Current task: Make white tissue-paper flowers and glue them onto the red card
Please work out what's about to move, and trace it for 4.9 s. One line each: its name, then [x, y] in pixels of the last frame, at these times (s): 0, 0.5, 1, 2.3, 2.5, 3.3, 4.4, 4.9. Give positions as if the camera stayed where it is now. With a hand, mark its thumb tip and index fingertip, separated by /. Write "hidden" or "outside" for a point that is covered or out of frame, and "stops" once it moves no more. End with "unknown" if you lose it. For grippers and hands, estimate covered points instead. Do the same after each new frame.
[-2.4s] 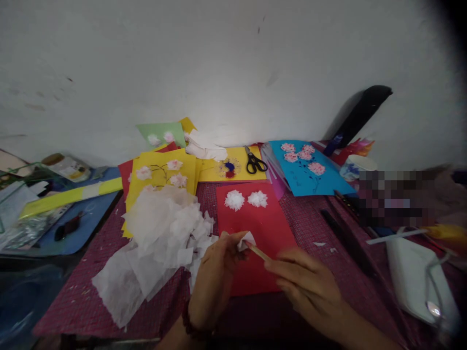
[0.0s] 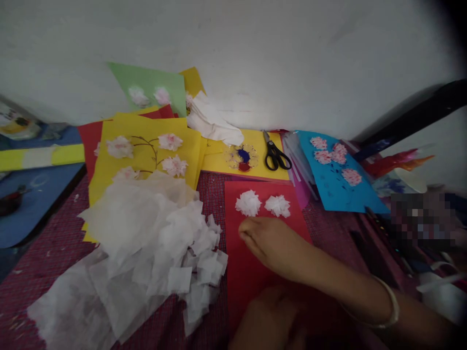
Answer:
thin wooden stick: hidden [319, 272] [299, 284] [311, 318] [312, 310] [313, 291] [321, 251] [296, 224]
small white tissue square: hidden hidden hidden [253, 274] [257, 281] [266, 298] [285, 259] [273, 239]
left hand: [299, 339]/[310, 312] outside [225, 259]/[224, 274] [253, 269]/[249, 266] [239, 267]/[237, 248] [257, 293]/[258, 298] [246, 239]/[245, 243] [250, 232]/[244, 239]
right hand: [244, 236]/[243, 246] [305, 268]/[292, 280] [291, 280]/[277, 294] [305, 316]/[291, 319] [306, 309]/[291, 310] [314, 287]/[298, 288] [321, 244]/[304, 249] [287, 222]/[288, 233]

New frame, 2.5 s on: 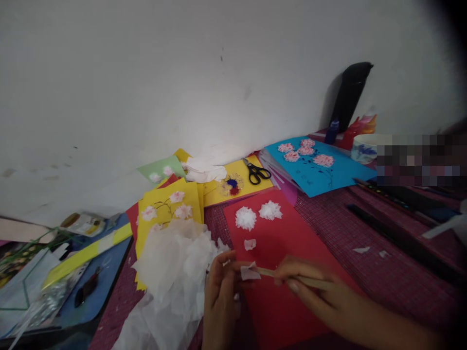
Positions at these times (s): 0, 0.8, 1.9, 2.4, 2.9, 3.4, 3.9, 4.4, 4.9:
thin wooden stick: [292, 278] [291, 263] [297, 231] [279, 219] [268, 224] [263, 232] [286, 227] [287, 238] [286, 254]
small white tissue square: [250, 271] [258, 282] [267, 248] [263, 238] [255, 242] [254, 243] stops
left hand: [235, 265]/[236, 254] [258, 285]/[258, 289] [246, 246]/[247, 250] [252, 241]/[249, 250] [249, 242]/[248, 249] [250, 235]/[248, 251] [213, 241]/[212, 247] [224, 245]/[230, 243] [221, 268]/[222, 269]
right hand: [288, 279]/[274, 282] [285, 258]/[282, 267] [289, 225]/[288, 236] [271, 220]/[275, 229] [264, 228]/[265, 235] [258, 237]/[259, 244] [278, 226]/[275, 237] [278, 241]/[276, 253] [275, 255]/[270, 265]

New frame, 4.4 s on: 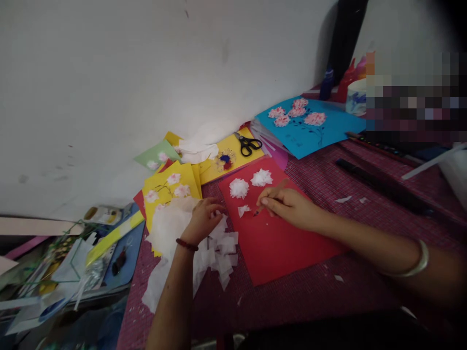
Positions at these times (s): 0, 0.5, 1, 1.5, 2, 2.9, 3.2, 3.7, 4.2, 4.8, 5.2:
thin wooden stick: [271, 197] [267, 209] [268, 205] [268, 222] [273, 227] [269, 209] [270, 213] [268, 207] [276, 182] [262, 193] [256, 199]
small white tissue square: hidden hidden [234, 231] [248, 234] [235, 223] [236, 224] [239, 229] [245, 227] [259, 201] [250, 205] [246, 210]
left hand: [220, 213]/[225, 212] [215, 230]/[217, 231] [234, 228]/[231, 211] [245, 230]/[245, 233] [238, 224]/[240, 226] [236, 229]/[235, 231] [241, 231]/[241, 233] [247, 234]/[246, 234] [242, 210]/[252, 203] [238, 211]/[241, 214] [238, 212]/[241, 216]
right hand: [261, 201]/[261, 212] [257, 211]/[254, 220] [259, 210]/[250, 213] [253, 229]/[253, 228] [259, 230]/[244, 233] [256, 215]/[252, 225] [254, 215]/[250, 225] [256, 211]/[257, 221] [265, 183]/[266, 190] [256, 199]/[254, 205] [254, 202]/[253, 210]

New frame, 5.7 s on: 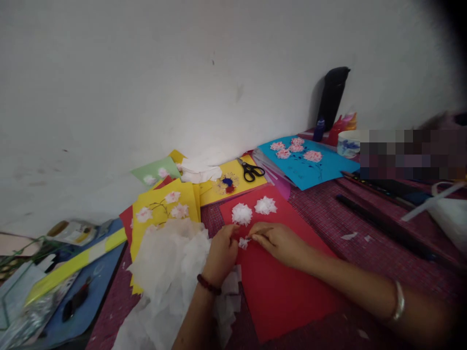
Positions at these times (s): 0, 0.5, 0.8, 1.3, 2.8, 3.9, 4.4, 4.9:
thin wooden stick: [258, 231] [270, 222] [265, 225] [260, 231] [285, 229] [285, 229] [285, 227] [280, 217]
small white tissue square: [244, 243] [252, 239] [252, 239] hidden hidden hidden hidden hidden
small white tissue square: hidden hidden hidden hidden [231, 235] [247, 239] [256, 244] [261, 230]
left hand: [232, 243]/[243, 230] [213, 230]/[218, 228] [232, 238]/[238, 237] [241, 242]/[249, 232] [232, 237]/[231, 235] [247, 243]/[242, 240] [252, 253]/[254, 256] [251, 246]/[255, 236]
right hand: [254, 236]/[251, 244] [264, 223]/[264, 235] [258, 229]/[258, 239] [256, 234]/[253, 244] [275, 231]/[265, 236] [270, 233]/[265, 234] [274, 232]/[268, 232] [272, 220]/[268, 228]

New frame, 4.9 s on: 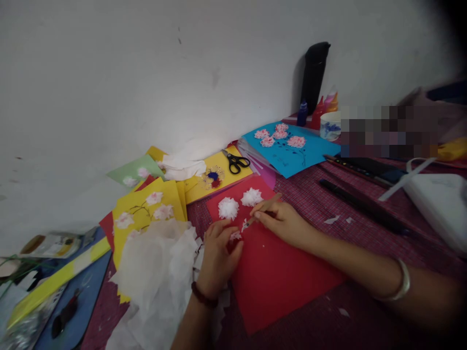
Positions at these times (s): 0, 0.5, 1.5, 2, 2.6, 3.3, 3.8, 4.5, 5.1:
thin wooden stick: [263, 210] [252, 218] [248, 220] [259, 206] [254, 234] [265, 226] [263, 225] [262, 222] [262, 209]
small white tissue square: [245, 225] [240, 230] [234, 235] hidden hidden hidden hidden hidden hidden
small white tissue square: hidden hidden hidden hidden hidden [220, 246] [227, 246] [238, 246] [244, 230]
left hand: [238, 241]/[242, 230] [231, 234]/[234, 240] [229, 239]/[232, 240] [222, 236]/[225, 236] [197, 234]/[187, 248] [217, 241]/[217, 250] [213, 238]/[217, 236] [236, 246]/[236, 250] [231, 239]/[236, 233]
right hand: [256, 214]/[253, 222] [250, 221]/[246, 229] [245, 222]/[243, 232] [252, 208]/[251, 219] [246, 236]/[245, 250] [251, 231]/[246, 242] [250, 230]/[244, 239] [250, 226]/[245, 230] [252, 211]/[258, 221]

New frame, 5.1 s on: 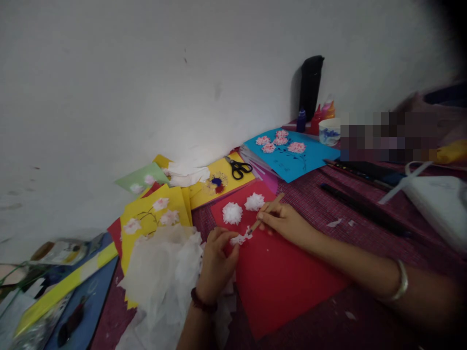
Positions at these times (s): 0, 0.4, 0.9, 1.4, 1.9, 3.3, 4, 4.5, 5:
thin wooden stick: [266, 213] [265, 213] [255, 222] [252, 226] [252, 222] [280, 210] [265, 240] [249, 247] [235, 253]
left hand: [235, 243]/[240, 237] [240, 237]/[242, 243] [233, 241]/[237, 245] [241, 234]/[244, 229] [242, 238]/[242, 242] [254, 286]/[244, 305] [268, 240]/[266, 222] unknown
right hand: [255, 215]/[261, 224] [256, 215]/[260, 225] [250, 224]/[252, 231] [249, 228]/[249, 235] [253, 217]/[254, 221] [287, 203]/[292, 207] [287, 252]/[285, 242] [273, 212]/[268, 207] [287, 230]/[280, 221]

